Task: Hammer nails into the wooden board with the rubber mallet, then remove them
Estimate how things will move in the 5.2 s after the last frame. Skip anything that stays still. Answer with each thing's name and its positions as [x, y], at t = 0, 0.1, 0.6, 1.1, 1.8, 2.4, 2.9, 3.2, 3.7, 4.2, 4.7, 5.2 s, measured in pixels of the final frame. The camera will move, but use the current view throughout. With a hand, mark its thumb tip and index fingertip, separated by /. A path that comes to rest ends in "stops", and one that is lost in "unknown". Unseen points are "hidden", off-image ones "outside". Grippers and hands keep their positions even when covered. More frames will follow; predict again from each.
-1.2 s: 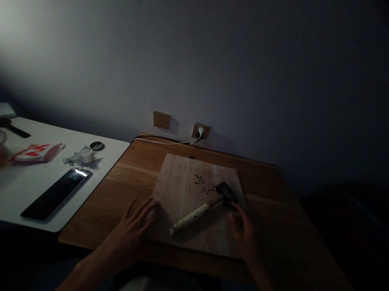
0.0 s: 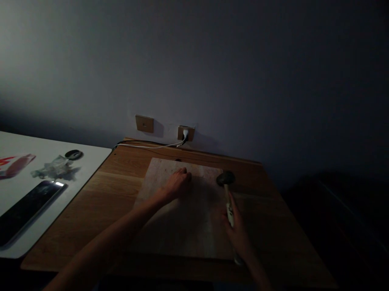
left hand: [189, 183]/[189, 182] [189, 183]/[190, 183] [193, 183]/[195, 184] [207, 172]/[210, 175] [211, 176]/[213, 178] [210, 178]/[213, 178] [209, 178]/[214, 175] [209, 178]/[213, 178] [209, 178]/[214, 175] [209, 179]/[214, 174] [208, 178]/[213, 169] [185, 179]/[190, 175]

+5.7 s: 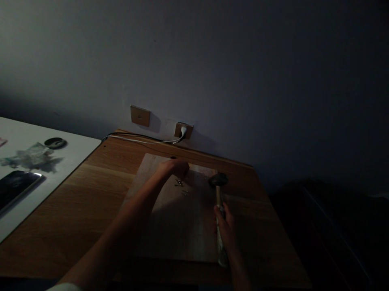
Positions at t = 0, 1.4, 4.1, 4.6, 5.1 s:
rubber mallet with black head and pale handle: [220, 213] hidden [218, 210] [217, 210] [209, 189]
left hand: [180, 178]/[184, 177] [196, 171]/[200, 170] [187, 167]/[192, 167] [189, 168]/[193, 168] [188, 169]/[192, 159]

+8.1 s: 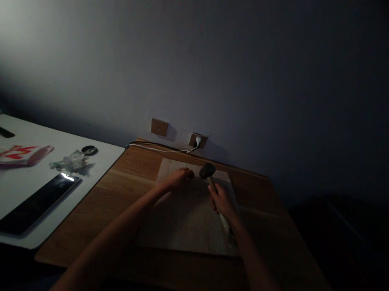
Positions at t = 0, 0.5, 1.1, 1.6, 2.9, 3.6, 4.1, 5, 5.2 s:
rubber mallet with black head and pale handle: [217, 199] [223, 216] [225, 217] [223, 213] [227, 220] [227, 220] [213, 184] [228, 224] [226, 224]
left hand: [187, 181]/[192, 180] [187, 178]/[190, 180] [190, 174]/[194, 176] [189, 173]/[195, 169] [199, 183]/[202, 184] [184, 174]/[189, 173] [184, 174]/[190, 164] [200, 192]/[203, 195] [187, 176]/[192, 176]
right hand: [207, 186]/[209, 192] [216, 201]/[218, 208] [217, 200]/[217, 206] [215, 198]/[215, 204] [218, 203]/[218, 208] [217, 204]/[218, 210] [205, 175]/[204, 180] [218, 207]/[218, 213] [217, 208]/[217, 212]

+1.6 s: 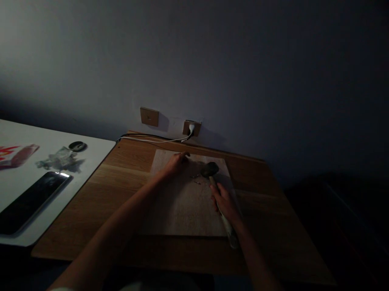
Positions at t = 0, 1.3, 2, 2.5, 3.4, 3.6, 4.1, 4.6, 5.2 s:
rubber mallet with black head and pale handle: [219, 199] [223, 205] [223, 204] [209, 172] [224, 209] [223, 209] [219, 206] [205, 173] [206, 177]
left hand: [185, 163]/[191, 158] [195, 171]/[198, 172] [179, 164]/[185, 162] [179, 164]/[185, 154] [196, 180]/[200, 182] [182, 165]/[187, 165] [175, 162]/[179, 161] [174, 162]/[179, 153] [175, 163]/[178, 153]
right hand: [210, 184]/[211, 190] [214, 189]/[215, 194] [213, 190]/[215, 196] [199, 163]/[198, 168] [213, 193]/[215, 199] [213, 194]/[214, 198] [209, 191]/[208, 194] [194, 162]/[193, 167] [196, 166]/[195, 170]

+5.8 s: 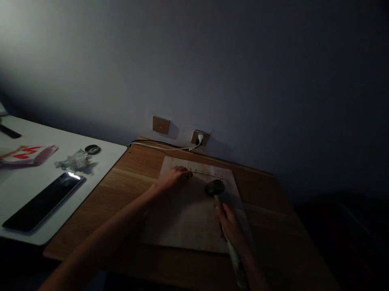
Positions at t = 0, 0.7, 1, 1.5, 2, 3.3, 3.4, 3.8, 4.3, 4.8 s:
rubber mallet with black head and pale handle: [224, 224] [220, 220] [212, 182] [202, 191] [206, 214] [189, 209] stops
light wooden board: [196, 201] [196, 201] [196, 201] [196, 201] [196, 201] [246, 210] [256, 212] [259, 211] [228, 205] [188, 200]
small metal nail: hidden [178, 167] [176, 167] [174, 166] hidden [263, 191] stops
left hand: [186, 178]/[191, 178] [177, 169]/[181, 169] [176, 170]/[181, 161] [177, 170]/[181, 160] [178, 171]/[181, 163] [218, 229]/[226, 212] [224, 228]/[232, 213] [233, 227]/[238, 213] [197, 216]/[205, 202] [154, 196]/[161, 188]
right hand: [215, 206]/[214, 208] [211, 201]/[210, 205] [205, 172]/[203, 174] [194, 179]/[195, 181] [213, 199]/[207, 199] [275, 235]/[270, 226] [283, 237]/[278, 227] [302, 240]/[303, 236] [275, 236]/[273, 232] [241, 220]/[235, 215]

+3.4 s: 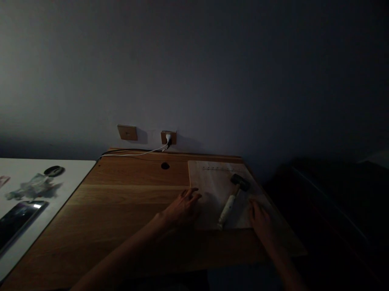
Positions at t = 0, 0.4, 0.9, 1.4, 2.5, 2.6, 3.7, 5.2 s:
light wooden board: [226, 192] [230, 191] [202, 193] [164, 198] stops
left hand: [197, 213]/[202, 198] [205, 210]/[209, 197] [171, 209]/[177, 195] [127, 202]/[134, 193] [148, 164]/[148, 167] [150, 171]/[151, 170] [156, 171]/[156, 171] [164, 163]/[165, 170]
right hand: [249, 207]/[246, 201] [264, 205]/[266, 202] [241, 208]/[241, 205] [211, 202]/[207, 199] [179, 167]/[183, 169] [179, 171]/[182, 171] [176, 158]/[175, 163] [159, 167]/[152, 167]

